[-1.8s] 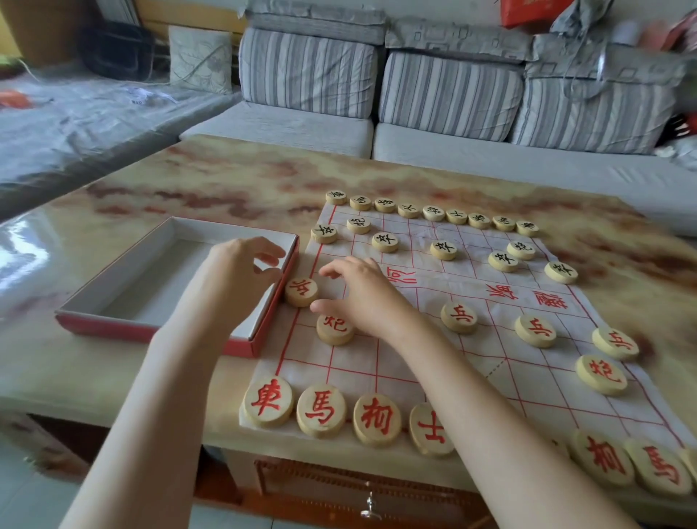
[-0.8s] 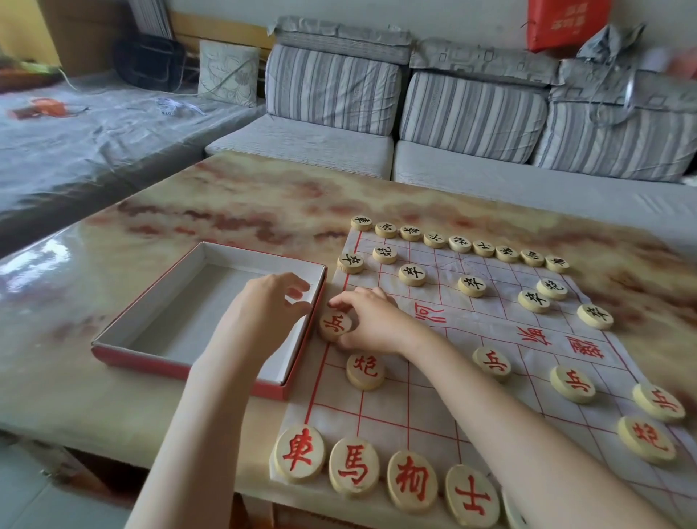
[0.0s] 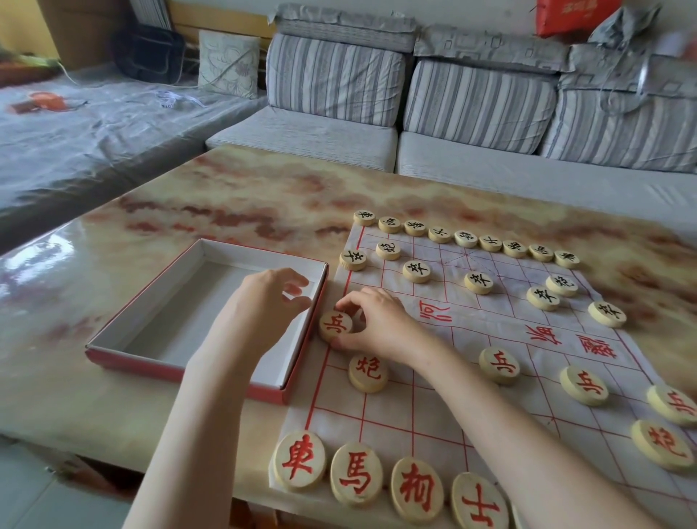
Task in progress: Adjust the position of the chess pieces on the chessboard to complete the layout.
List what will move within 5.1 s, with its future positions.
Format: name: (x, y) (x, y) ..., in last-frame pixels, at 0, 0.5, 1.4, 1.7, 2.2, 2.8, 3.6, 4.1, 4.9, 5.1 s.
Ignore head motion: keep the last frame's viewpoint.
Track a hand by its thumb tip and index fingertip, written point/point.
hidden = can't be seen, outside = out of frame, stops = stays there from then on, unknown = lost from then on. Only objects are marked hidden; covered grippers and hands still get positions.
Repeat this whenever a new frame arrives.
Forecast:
left hand: (307, 293)/(308, 277) (315, 291)/(318, 276) (375, 252)/(331, 235) (368, 253)/(339, 254) (370, 265)/(350, 240) (360, 269)/(354, 248) (359, 273)/(350, 248) (359, 273)/(351, 249) (444, 254)/(442, 231) (476, 283)/(488, 257)
right hand: (328, 337)/(331, 303) (329, 338)/(331, 302) (392, 268)/(434, 251) (403, 274)/(426, 260) (401, 278)/(424, 257) (403, 280)/(414, 261) (404, 282)/(417, 261) (404, 278)/(420, 262) (531, 283)/(541, 272) (540, 289)/(561, 280)

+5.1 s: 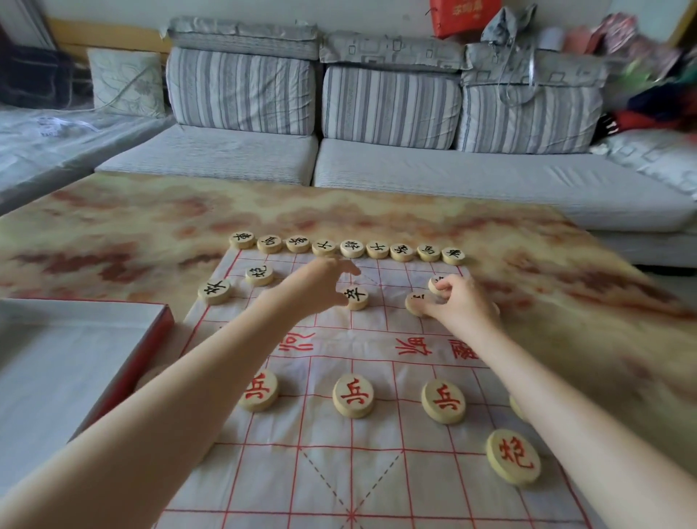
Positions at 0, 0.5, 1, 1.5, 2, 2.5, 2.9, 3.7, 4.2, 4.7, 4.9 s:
left hand: (346, 299)/(359, 269) (366, 301)/(365, 284) (360, 313)/(358, 283) (360, 313)/(358, 283) (359, 313)/(359, 283) (373, 301)/(367, 268) (438, 284)/(438, 263) (461, 282)/(438, 271) (449, 300)/(443, 274) (457, 299)/(436, 272) (452, 297)/(446, 266)
right hand: (410, 296)/(436, 282) (408, 308)/(415, 287) (409, 311)/(417, 289) (414, 312)/(412, 286) (414, 312)/(411, 286) (441, 303)/(443, 285) (461, 307)/(494, 298) (469, 319)/(476, 286) stops

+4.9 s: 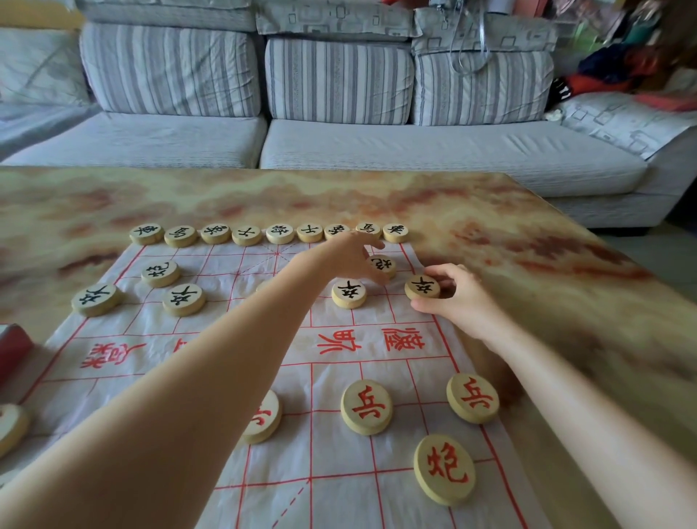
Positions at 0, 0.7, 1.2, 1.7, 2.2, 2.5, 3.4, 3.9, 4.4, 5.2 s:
left hand: (389, 280)/(384, 245) (388, 280)/(379, 250) (376, 230)/(364, 213) (380, 227)/(368, 220) (394, 236)/(369, 217) (385, 233)/(373, 220) (384, 233)/(373, 219) (320, 217)/(321, 200) (315, 233)/(317, 216) (325, 237)/(316, 219)
right hand: (409, 303)/(420, 268) (407, 299)/(420, 268) (410, 240)/(400, 208) (383, 238)/(394, 222) (391, 241)/(393, 218) (389, 242)/(398, 224) (389, 241)/(401, 228) (369, 229)/(376, 208) (340, 236)/(328, 220) (322, 239)/(335, 216)

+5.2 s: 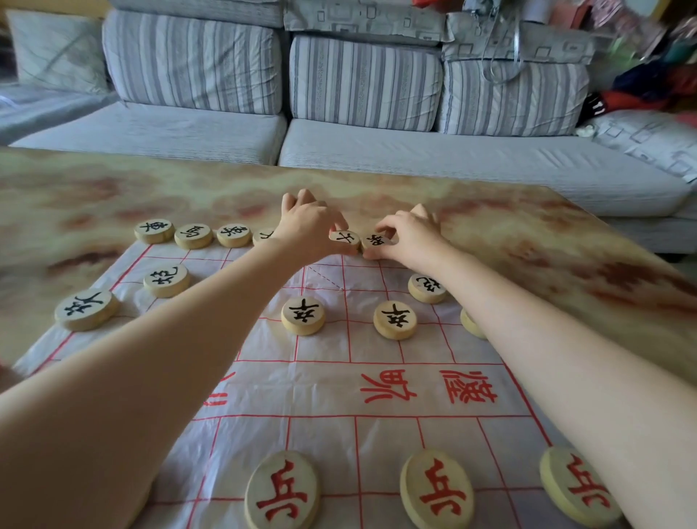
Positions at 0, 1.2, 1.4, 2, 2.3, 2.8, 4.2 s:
left hand: (362, 247)/(349, 225) (362, 240)/(342, 225) (364, 242)/(338, 226) (362, 245)/(345, 224) (361, 245)/(345, 219) (265, 228)/(264, 208) (290, 233)/(284, 219)
right hand: (358, 249)/(371, 224) (369, 246)/(375, 227) (369, 248)/(372, 226) (369, 251)/(370, 229) (368, 252)/(372, 227) (313, 239)/(313, 217) (289, 240)/(303, 222)

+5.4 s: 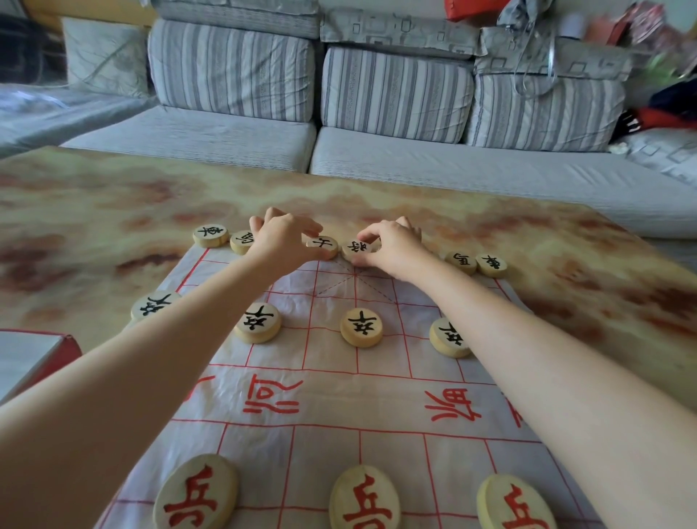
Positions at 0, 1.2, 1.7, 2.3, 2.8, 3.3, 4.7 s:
left hand: (339, 243)/(323, 224) (257, 239)/(254, 218) (252, 247)/(260, 216) (262, 247)/(265, 223) (269, 242)/(254, 226) (253, 225)/(245, 201) (200, 238)/(221, 211)
right hand: (345, 256)/(354, 234) (273, 245)/(276, 221) (280, 250)/(270, 218) (276, 247)/(278, 221) (275, 245)/(280, 225) (260, 246)/(276, 223) (212, 291)/(224, 259)

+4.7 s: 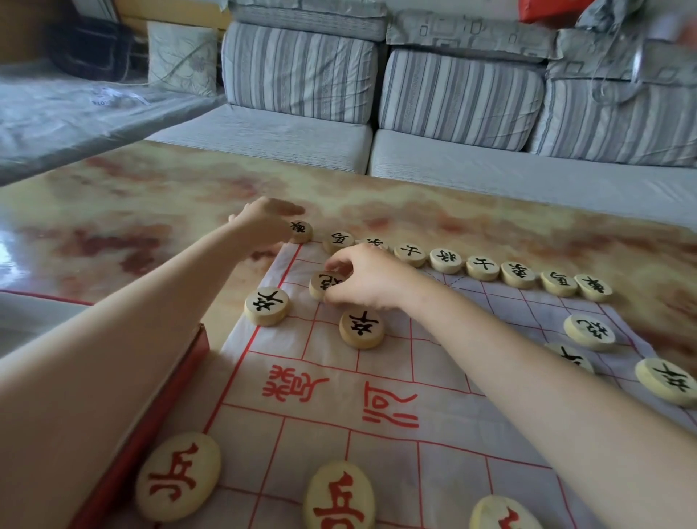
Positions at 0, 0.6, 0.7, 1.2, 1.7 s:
left hand: (294, 237)/(311, 211) (321, 237)/(308, 222) (321, 239)/(306, 220) (324, 240)/(299, 222) (323, 237)/(303, 226)
right hand: (315, 292)/(320, 260) (308, 295)/(326, 266) (309, 295)/(326, 265) (311, 302)/(328, 266) (300, 298)/(331, 271)

